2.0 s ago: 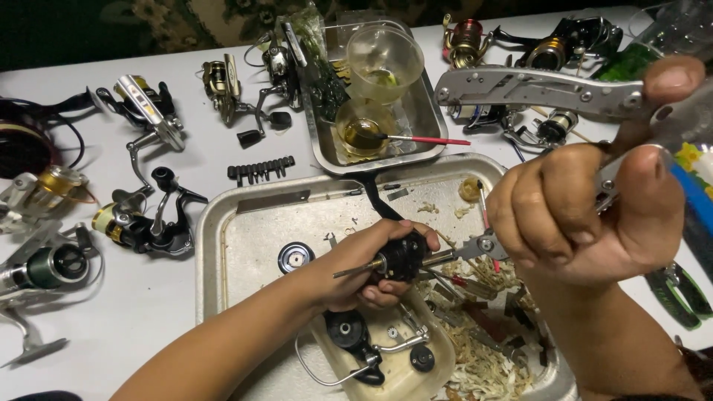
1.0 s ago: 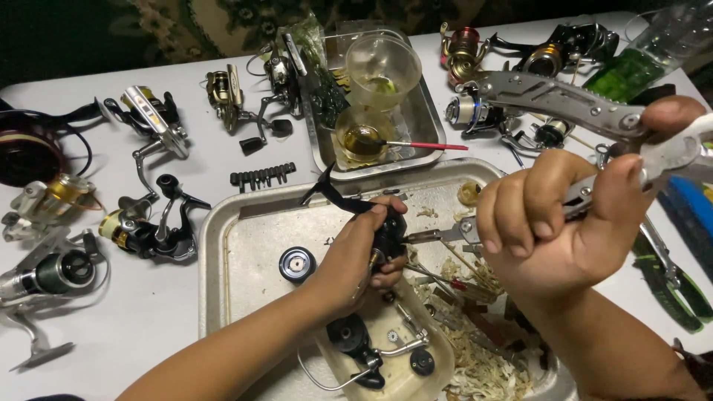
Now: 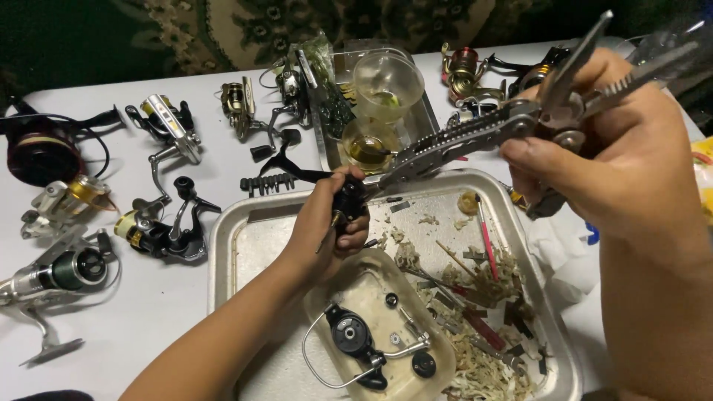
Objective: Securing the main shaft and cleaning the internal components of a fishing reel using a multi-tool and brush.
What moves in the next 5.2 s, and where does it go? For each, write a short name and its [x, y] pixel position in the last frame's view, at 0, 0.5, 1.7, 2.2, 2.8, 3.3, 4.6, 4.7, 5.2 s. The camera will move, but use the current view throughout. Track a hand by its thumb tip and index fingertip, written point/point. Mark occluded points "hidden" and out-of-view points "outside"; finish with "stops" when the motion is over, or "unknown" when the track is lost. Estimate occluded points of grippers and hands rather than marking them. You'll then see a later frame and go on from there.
black fishing reel body with shaft: [349, 198] [355, 208] [329, 203] [335, 192] [350, 204] [354, 208] [338, 203] [340, 197] [356, 207]
silver folding multi-tool pliers: [518, 128] [524, 157] [527, 222] [544, 240] [531, 259] [525, 262] [520, 245] [523, 243] [526, 264]
left hand: [343, 178]/[361, 180] [355, 184]/[376, 194] [344, 204]/[335, 172] [328, 174]/[349, 167] [347, 188]/[369, 185] [354, 190]/[375, 191] [348, 203]/[350, 176] [340, 187]/[354, 170] [354, 191]/[378, 192]
right hand: [510, 143]/[545, 95] [500, 172]/[496, 151] [519, 206]/[520, 195] [555, 246]/[564, 231] [552, 274]/[552, 251] [543, 278]/[546, 262] [533, 235]/[535, 225] [539, 239]/[541, 226] [551, 273]/[558, 261]

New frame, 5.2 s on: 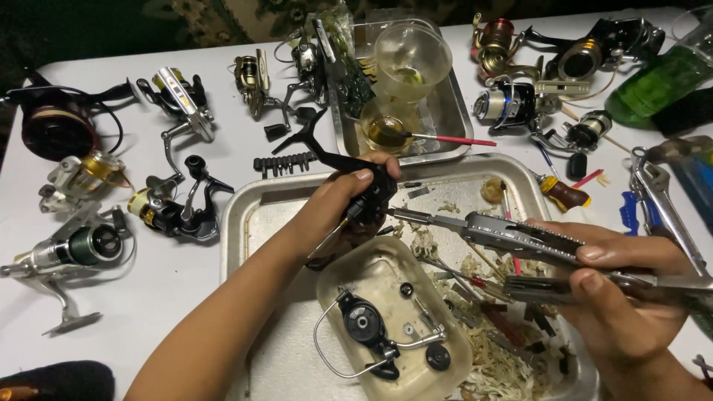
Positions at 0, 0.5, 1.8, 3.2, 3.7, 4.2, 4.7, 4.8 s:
silver folding multi-tool pliers: [557, 262] [554, 265] [554, 263] [540, 269] stops
left hand: [372, 175]/[396, 176] [375, 178]/[399, 180] [369, 191]/[384, 166] [376, 179]/[397, 190] [377, 178]/[398, 190] [380, 184]/[397, 189] [374, 178]/[388, 174] [374, 177]/[388, 172]
right hand: [586, 274]/[596, 261] [577, 279]/[585, 267] [568, 268]/[581, 260] [551, 282]/[561, 270] [550, 284]/[560, 272] [552, 273]/[559, 261] stops

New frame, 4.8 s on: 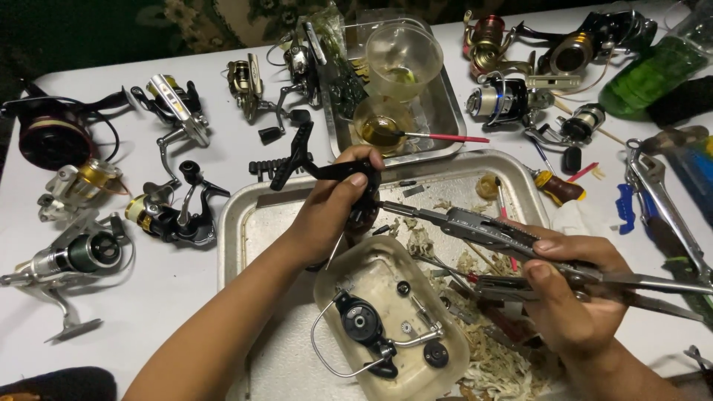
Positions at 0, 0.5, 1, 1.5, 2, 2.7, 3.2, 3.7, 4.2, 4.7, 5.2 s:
black fishing reel body with shaft: [362, 192] [352, 209] [354, 189] [367, 198] [366, 199] [366, 209] [360, 198] [352, 211] [359, 193] stops
silver folding multi-tool pliers: [535, 260] [544, 251] [558, 241] [534, 261] [535, 262] [525, 274] [543, 262] [540, 247] [533, 261] stops
left hand: [365, 178]/[380, 172] [371, 216]/[369, 183] [353, 179]/[370, 161] [368, 182]/[390, 188] [371, 181]/[391, 192] [381, 190]/[394, 206] [366, 184]/[383, 172] [366, 220]/[366, 179] [361, 171]/[380, 180] [366, 175]/[387, 185] [368, 177]/[388, 184]
right hand: [541, 266]/[549, 255] [551, 249]/[551, 236] [573, 237]/[570, 221] [548, 271]/[555, 259] [548, 273]/[555, 259] [524, 291]/[532, 276] [559, 270]/[572, 260] [561, 241]/[561, 229] [544, 275]/[554, 261] [539, 279]/[546, 263] [538, 277]/[546, 264]

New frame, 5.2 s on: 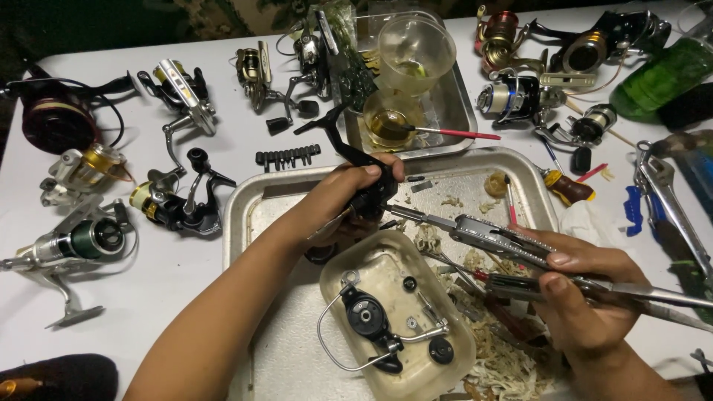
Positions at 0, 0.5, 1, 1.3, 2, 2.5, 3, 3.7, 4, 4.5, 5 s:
silver folding multi-tool pliers: [540, 264] [538, 264] [543, 264] [546, 259] [555, 250] [545, 264] [542, 265] [541, 275] [542, 274] [544, 262] [542, 260]
left hand: [381, 171]/[399, 179] [383, 175]/[399, 181] [378, 173]/[394, 170] [376, 187]/[389, 164] [375, 197]/[380, 165] [379, 173]/[400, 174] stops
right hand: [550, 277]/[559, 265] [540, 275]/[548, 262] [548, 270]/[558, 261] [564, 265]/[571, 256] [572, 238]/[570, 227] [557, 280]/[570, 264] [554, 280]/[565, 268] [547, 288]/[556, 273] [550, 286]/[557, 272] [555, 271]/[563, 260] [545, 270]/[555, 255]

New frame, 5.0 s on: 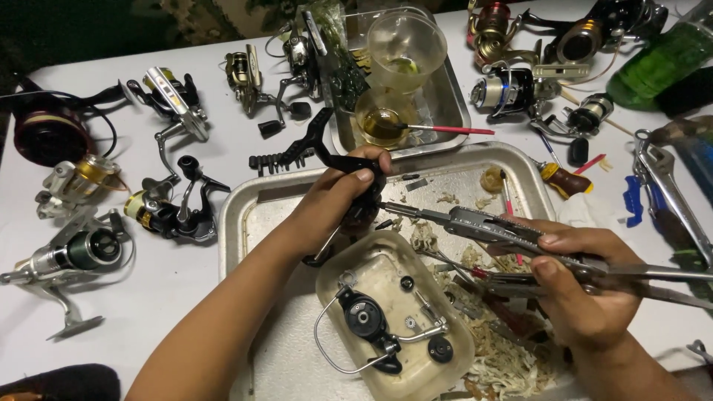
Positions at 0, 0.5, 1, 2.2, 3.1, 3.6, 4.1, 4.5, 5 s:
black fishing reel body with shaft: [363, 192] [362, 192] [356, 201] [351, 183] [363, 191] [363, 192] [361, 192] [363, 195] [324, 153]
silver folding multi-tool pliers: [537, 255] [540, 254] [540, 250] [554, 235] [542, 255] [533, 258] [537, 250] [539, 247] [680, 244]
left hand: [372, 175]/[386, 174] [368, 179]/[383, 168] [365, 202]/[371, 171] [353, 165]/[369, 152] [369, 170]/[387, 172] [374, 175]/[390, 175] [372, 176]/[384, 167] [370, 181]/[383, 165] [323, 136]/[336, 129]
right hand: [540, 265]/[550, 249] [551, 262]/[561, 256] [558, 248]/[562, 236] [574, 231]/[574, 218] [551, 261]/[556, 250] [528, 266]/[538, 255] [547, 254]/[556, 248] [552, 244]/[560, 237] [695, 254]/[709, 230]

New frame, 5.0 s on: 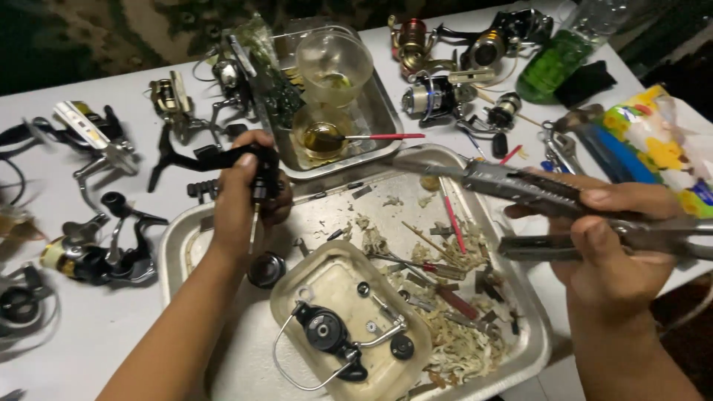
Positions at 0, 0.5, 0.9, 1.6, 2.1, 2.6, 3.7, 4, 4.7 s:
black fishing reel body with shaft: [260, 174] [243, 168] [243, 170] [244, 170] [244, 170] [238, 167] [263, 172] [283, 171] [313, 166]
silver folding multi-tool pliers: [574, 217] [552, 243] [602, 268] [541, 183] [557, 217] [516, 195] [528, 198] stops
left hand: [256, 157]/[269, 149] [231, 152]/[248, 144] [233, 155]/[247, 146] [232, 155]/[248, 147] [233, 153]/[249, 145] [228, 154]/[244, 144] [258, 153]/[279, 155] [273, 162]/[291, 147] [300, 168]/[323, 165]
right hand: [585, 224]/[592, 202] [546, 274]/[539, 254] [585, 285]/[591, 272] [546, 193]/[552, 192] [514, 156]/[526, 153] [499, 160]/[532, 166] [413, 176]/[403, 161] [376, 205]/[365, 181] [334, 183]/[338, 174]

